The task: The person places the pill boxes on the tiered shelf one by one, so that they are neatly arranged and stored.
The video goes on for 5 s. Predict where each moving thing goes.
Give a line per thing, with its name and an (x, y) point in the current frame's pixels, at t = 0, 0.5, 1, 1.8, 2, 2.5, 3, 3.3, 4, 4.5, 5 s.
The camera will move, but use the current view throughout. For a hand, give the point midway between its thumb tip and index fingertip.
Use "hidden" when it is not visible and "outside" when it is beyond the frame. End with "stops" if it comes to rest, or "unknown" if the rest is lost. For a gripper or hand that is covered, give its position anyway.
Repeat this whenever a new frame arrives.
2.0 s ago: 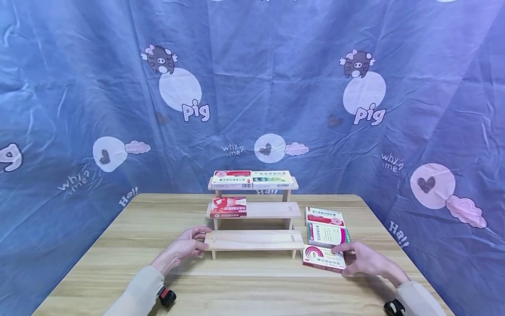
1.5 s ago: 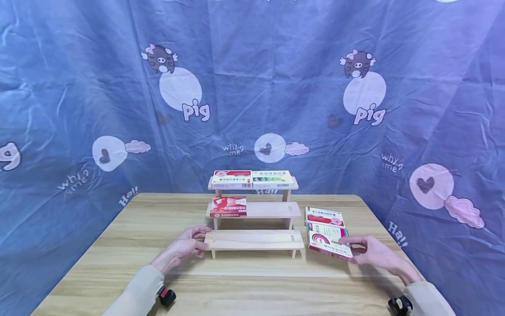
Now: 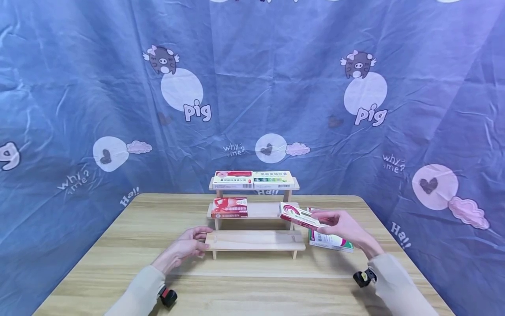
white pill box with dark red arcs: (301, 217) (288, 212) (278, 209) (272, 208) stops
right hand: (321, 227) (308, 222) (297, 218) (290, 214) (290, 213) (289, 212) (289, 212) (289, 212) (300, 208) (315, 214) (330, 223)

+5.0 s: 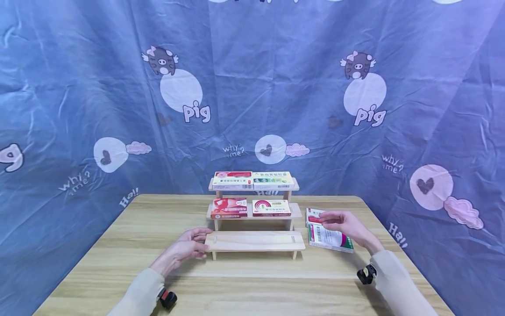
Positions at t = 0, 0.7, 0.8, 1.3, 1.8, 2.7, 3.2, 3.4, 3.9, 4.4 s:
green, magenta and white pill box: (330, 237) (330, 237) (330, 237) (330, 239) (330, 240) (328, 242) (330, 242) (331, 239) (331, 232) (320, 234)
right hand: (329, 224) (345, 238) (347, 238) (354, 244) (352, 245) (350, 251) (352, 248) (355, 246) (356, 240) (344, 244)

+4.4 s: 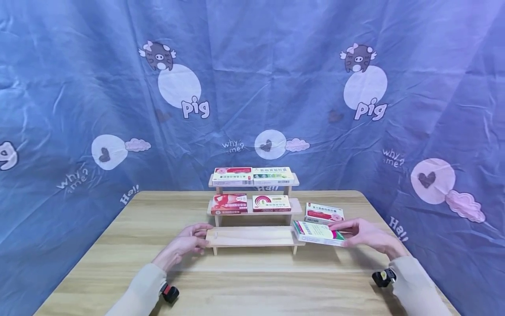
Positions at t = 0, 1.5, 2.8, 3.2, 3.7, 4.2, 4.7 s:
green, magenta and white pill box: (319, 233) (283, 233) (256, 234) (249, 234) (241, 234) (234, 235) (233, 235)
right hand: (344, 239) (306, 239) (277, 241) (269, 240) (261, 240) (253, 240) (252, 241)

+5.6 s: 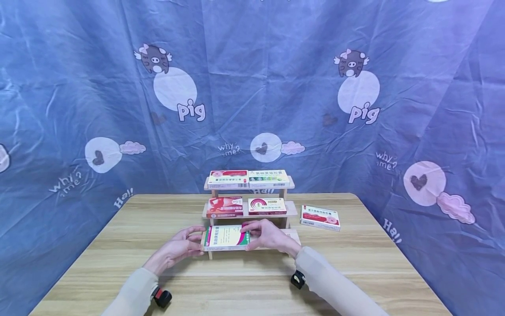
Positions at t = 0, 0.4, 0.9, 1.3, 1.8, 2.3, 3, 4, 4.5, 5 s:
right hand: (247, 244) (246, 244) (248, 242) (255, 239) (269, 237) (288, 236) (318, 232) (332, 218) (334, 224) (335, 229)

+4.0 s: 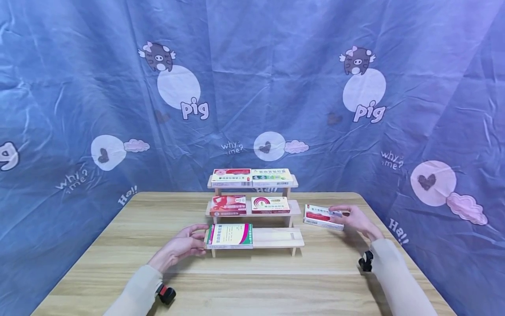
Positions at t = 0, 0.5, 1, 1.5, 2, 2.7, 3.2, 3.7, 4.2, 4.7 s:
white pill box with red band and pink circle: (324, 217) (324, 216) (323, 220) (321, 227) (325, 223) (324, 230) (307, 235) (289, 233) (280, 235) (276, 237)
right hand: (337, 218) (339, 224) (339, 229) (340, 236) (347, 233) (348, 237) (332, 241) (311, 238) (301, 241) (296, 243)

